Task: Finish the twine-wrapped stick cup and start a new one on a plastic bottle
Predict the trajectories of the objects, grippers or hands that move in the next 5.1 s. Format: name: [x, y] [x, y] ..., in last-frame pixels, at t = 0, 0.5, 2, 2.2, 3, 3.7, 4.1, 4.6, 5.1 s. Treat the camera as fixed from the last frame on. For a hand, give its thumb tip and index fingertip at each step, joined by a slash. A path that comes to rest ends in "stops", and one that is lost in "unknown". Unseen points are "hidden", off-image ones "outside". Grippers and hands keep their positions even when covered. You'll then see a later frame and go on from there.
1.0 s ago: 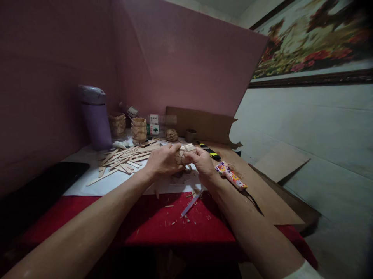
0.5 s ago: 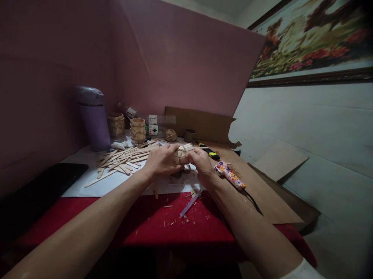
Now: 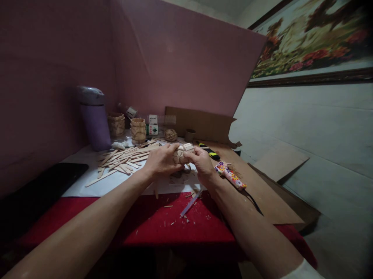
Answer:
left hand: [182, 164]/[180, 149] [183, 164]/[180, 148] [182, 164]/[180, 147] [182, 163]/[180, 148] [182, 164]/[180, 148] [183, 164]/[180, 148] [183, 164]/[180, 148] [185, 147]/[182, 146] [183, 150]/[182, 146]
right hand: [184, 153]/[183, 149] [186, 154]/[184, 151] [184, 153]/[184, 149] [186, 154]/[184, 150] [187, 154]/[184, 151] [187, 154]/[185, 153] [188, 155]/[185, 153] [191, 144]/[191, 144] [189, 145]/[189, 147]

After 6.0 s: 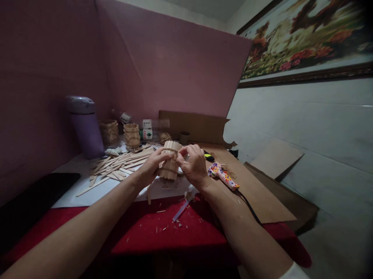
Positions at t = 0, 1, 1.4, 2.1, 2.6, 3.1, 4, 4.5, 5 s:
twine-wrapped popsicle stick cup: [170, 160] [169, 160] [170, 160] [168, 159] [169, 159] [168, 158] [167, 156] [164, 155] [164, 157]
left hand: [176, 154]/[175, 151] [172, 151]/[175, 153] [175, 153]/[174, 150] [169, 150]/[174, 153] [170, 150]/[175, 152] [174, 150]/[174, 148] [169, 147]/[173, 149] [161, 143]/[172, 147] [159, 145]/[170, 148]
right hand: [180, 154]/[179, 157] [178, 152]/[177, 155] [180, 152]/[179, 155] [179, 152]/[179, 154] [182, 151]/[181, 150] [179, 152]/[176, 154] [189, 146]/[188, 147] [191, 149]/[188, 158] [181, 149]/[180, 153]

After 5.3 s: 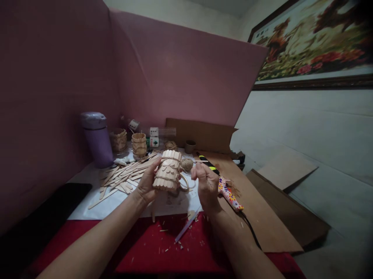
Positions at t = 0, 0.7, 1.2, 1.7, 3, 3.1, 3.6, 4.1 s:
twine-wrapped popsicle stick cup: [168, 171] [180, 160] [180, 165] [176, 169] [180, 176] [178, 174] [170, 167] [171, 167]
left hand: [163, 157]/[176, 161] [182, 149]/[181, 148] [172, 155]/[179, 156] [174, 159]/[178, 159] [183, 169]/[182, 164] [180, 166]/[182, 165] [166, 157]/[171, 157] [166, 158]/[171, 157]
right hand: [199, 162]/[195, 179] [171, 174]/[186, 155] [180, 175]/[181, 163] [178, 176]/[179, 166] [193, 169]/[191, 172] [198, 168]/[196, 170] [188, 173]/[188, 174] [182, 180]/[184, 188]

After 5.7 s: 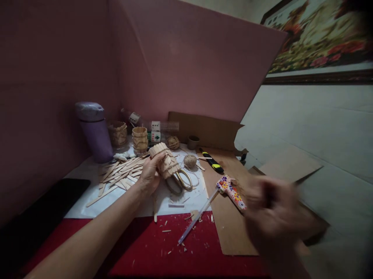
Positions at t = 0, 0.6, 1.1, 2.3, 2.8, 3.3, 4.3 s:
twine-wrapped popsicle stick cup: [165, 160] [168, 166] [174, 165] [176, 167] [177, 169] [179, 169] [181, 174]
left hand: [167, 154]/[164, 151] [178, 156]/[170, 154] [176, 158]/[176, 156] [172, 157]/[180, 156] [175, 158]/[180, 158] [175, 158]/[183, 158] [183, 160]/[183, 165]

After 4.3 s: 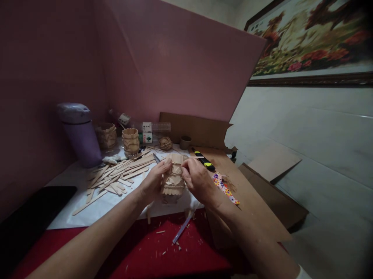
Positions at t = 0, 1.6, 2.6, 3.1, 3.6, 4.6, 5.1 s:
twine-wrapped popsicle stick cup: [174, 174] [131, 144] [123, 122] [118, 111] [120, 124] [126, 141] [125, 143]
twine-wrapped popsicle stick cup: [131, 141] [131, 141] [131, 141] [131, 141] [145, 142] stops
left hand: [176, 160]/[176, 166] [134, 136]/[122, 135] unknown
right hand: [184, 168]/[180, 171] [180, 187]/[179, 193] [153, 213]/[146, 213] [135, 140]/[132, 131] [142, 141]/[143, 142] [148, 139]/[146, 136] [164, 168]/[162, 171]

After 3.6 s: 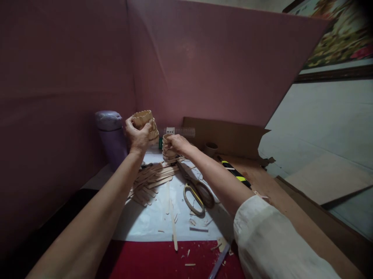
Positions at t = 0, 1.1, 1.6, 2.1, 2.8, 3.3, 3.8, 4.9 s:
twine-wrapped popsicle stick cup: [146, 129] [151, 146] [151, 149] [151, 148] [151, 147] [150, 147] hidden [153, 149]
left hand: [152, 123]/[138, 116] [157, 145]/[152, 137] [156, 142]/[153, 135] unknown
right hand: [166, 146]/[166, 147] [173, 145]/[171, 142] [193, 181]/[191, 185] [185, 197]/[182, 199] [185, 198]/[183, 201] [184, 198]/[182, 201] [183, 200]/[181, 202] [182, 202]/[180, 205]

